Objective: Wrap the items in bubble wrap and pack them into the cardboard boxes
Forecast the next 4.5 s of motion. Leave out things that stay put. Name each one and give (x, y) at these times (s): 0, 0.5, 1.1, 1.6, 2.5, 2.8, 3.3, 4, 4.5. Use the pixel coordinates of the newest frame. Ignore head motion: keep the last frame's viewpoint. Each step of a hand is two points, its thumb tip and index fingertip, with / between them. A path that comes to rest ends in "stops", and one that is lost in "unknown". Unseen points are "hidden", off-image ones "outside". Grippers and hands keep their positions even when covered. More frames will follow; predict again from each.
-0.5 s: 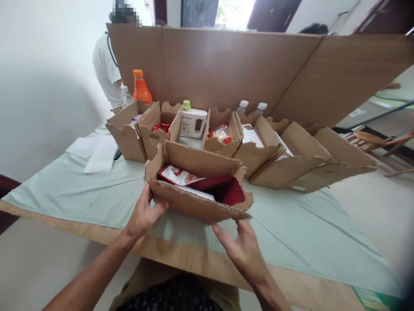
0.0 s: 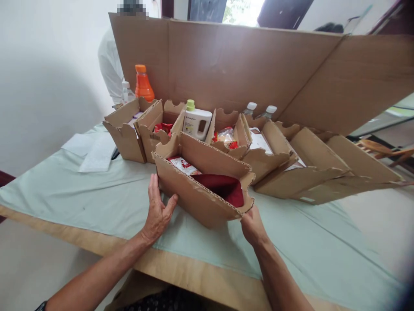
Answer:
cardboard box with dark red and white pouch: (202, 181) (202, 173) (194, 167) (196, 144) (197, 132) stops
cardboard box with bright red snack bags: (160, 128) (160, 128) (160, 128) (160, 128) (160, 128) (160, 128) (159, 135) (215, 250) (234, 190)
rolled bubble wrap bundle: (192, 188) (188, 178) (179, 165) (186, 136) (189, 129) stops
left hand: (175, 195)/(157, 174) (181, 203)/(177, 177) (178, 201)/(177, 183) (175, 167)/(171, 173) (176, 175)/(176, 165) (176, 176)/(178, 165) (172, 186)/(173, 175) (147, 255)/(146, 248) (187, 216)/(188, 193)
right hand: (228, 199)/(227, 184) (213, 212)/(216, 207) (206, 206)/(204, 201) (206, 210)/(201, 201) (229, 177)/(229, 164) (235, 149)/(231, 151) (162, 141)/(161, 131) (312, 270)/(304, 233) (255, 224)/(254, 217)

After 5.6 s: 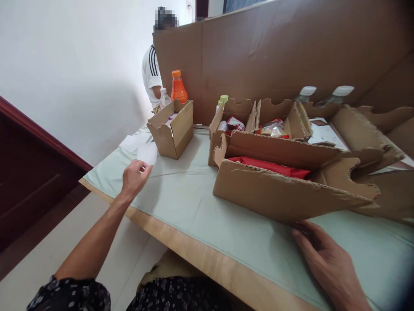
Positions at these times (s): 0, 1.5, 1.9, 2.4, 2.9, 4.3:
cardboard box with bright red snack bags: (281, 180) (271, 177) (271, 177) (271, 177) (270, 179) (276, 178)
bubble wrap sheet: (147, 154) (241, 240) (239, 244) (243, 246) (228, 262) (211, 238)
left hand: (151, 167)/(149, 171) (144, 181)/(139, 166) (210, 255)/(220, 247) (200, 215)/(210, 219) (215, 202)/(217, 174) (197, 255)/(200, 257)
right hand: (293, 229)/(294, 222) (289, 274)/(274, 264) (273, 280)/(264, 260) (276, 310)/(270, 309) (298, 226)/(299, 212) (223, 258)/(220, 240)

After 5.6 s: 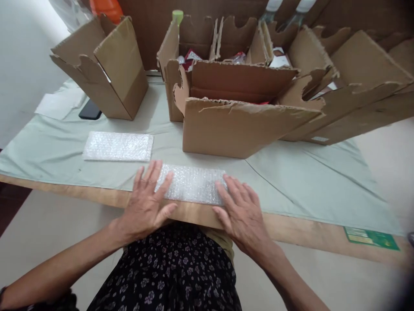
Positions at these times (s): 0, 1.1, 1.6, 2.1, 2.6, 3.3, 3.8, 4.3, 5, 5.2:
cardboard box with bright red snack bags: (239, 111) (239, 111) (239, 111) (239, 111) (239, 111) (239, 111) (239, 111) (231, 113) (231, 117) (232, 118)
bubble wrap sheet: (191, 184) (209, 202) (203, 193) (201, 189) (201, 188) (195, 198) (209, 219) (313, 69) (206, 112) (206, 122)
left hand: (176, 204)/(176, 175) (187, 178)/(198, 178) (185, 209)/(193, 194) (184, 206)/(187, 187) (185, 194)/(190, 185) (196, 205)/(199, 198) (198, 202)/(206, 183) (190, 139)/(200, 131) (189, 144)/(199, 134) (189, 144)/(200, 134)
right hand: (210, 205)/(209, 183) (211, 249)/(196, 244) (208, 207)/(204, 193) (207, 220)/(204, 214) (218, 206)/(215, 197) (208, 207)/(203, 200) (220, 209)/(218, 213) (348, 75)/(349, 47) (226, 98)/(207, 107) (211, 117)/(206, 126)

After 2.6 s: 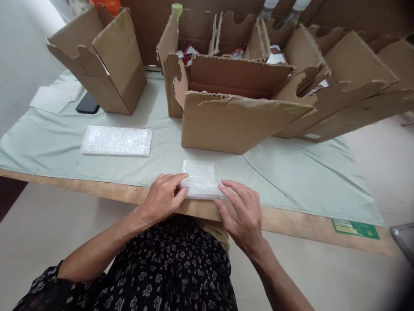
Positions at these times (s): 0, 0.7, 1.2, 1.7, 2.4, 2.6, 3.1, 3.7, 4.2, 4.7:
cardboard box with bright red snack bags: (236, 105) (236, 105) (236, 105) (230, 104) (229, 107) (230, 108) (227, 104) (234, 109) (182, 136) (225, 152)
bubble wrap sheet: (199, 180) (194, 189) (207, 208) (311, 54) (205, 103) (205, 114) (197, 118) (199, 104) (145, 143) (179, 137)
left hand: (184, 186)/(189, 177) (195, 195)/(198, 189) (197, 192)/(204, 172) (189, 130)/(199, 121) (188, 135)/(199, 125) (188, 135)/(199, 125) (190, 137)/(200, 120) (200, 135)/(188, 104) (162, 169)/(152, 155) (179, 161)/(172, 140)
right hand: (215, 197)/(214, 187) (206, 197)/(201, 191) (217, 199)/(215, 202) (344, 61)/(345, 32) (226, 89)/(206, 99) (210, 110)/(205, 119) (200, 112)/(197, 119) (278, 137)/(288, 124) (223, 174)/(227, 166) (233, 196)/(242, 185)

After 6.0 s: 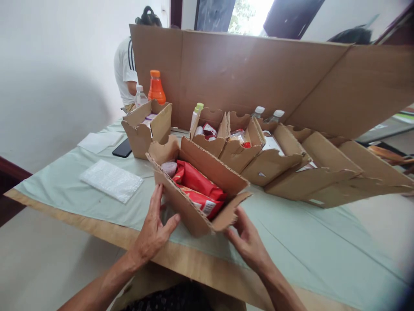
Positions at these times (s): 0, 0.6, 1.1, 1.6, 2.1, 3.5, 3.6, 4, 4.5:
cardboard box with bright red snack bags: (194, 190) (170, 159) (175, 138) (179, 134) stops
cardboard box with white and purple packs: (148, 129) (148, 129) (148, 129) (148, 129) (149, 149) (237, 174) (232, 174) stops
bubble wrap sheet: (169, 168) (168, 141) (181, 127) (184, 122) stops
bubble wrap sheet: (112, 181) (112, 181) (112, 181) (112, 181) (112, 181) (112, 181) (112, 181) (111, 180) (203, 223)
left hand: (176, 211)/(162, 183) (159, 192)/(159, 178) (162, 159)/(161, 150) (142, 141)/(138, 124) (143, 157)/(144, 159) (189, 200)/(184, 181) (172, 208)/(169, 190) (114, 195)/(115, 193) (221, 293)/(221, 260)
right hand: (221, 223)/(223, 200) (184, 217)/(188, 187) (188, 210)/(186, 189) (189, 210)/(184, 194) (201, 202)/(195, 193) (260, 198)/(248, 191) (260, 201)/(255, 193) (267, 214)/(267, 207) (221, 231)/(218, 216)

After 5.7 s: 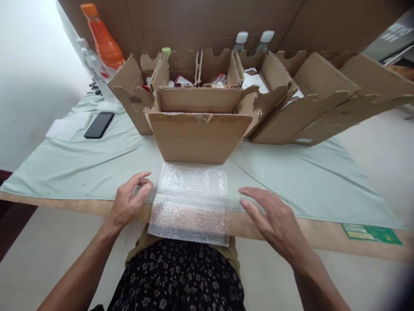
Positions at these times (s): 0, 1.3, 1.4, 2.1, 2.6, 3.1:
bubble wrap sheet: (191, 204) (198, 201) (196, 201) (197, 200) (202, 192) (200, 192)
left hand: (151, 186)/(151, 174) (193, 200)/(190, 177) (193, 200)/(190, 177) (169, 234)/(179, 209) (172, 192)/(171, 200) (173, 188)/(170, 189)
right hand: (238, 201)/(235, 191) (222, 191)/(224, 173) (207, 200)/(205, 183) (232, 232)/(221, 224) (231, 189)/(230, 187) (229, 187)/(229, 187)

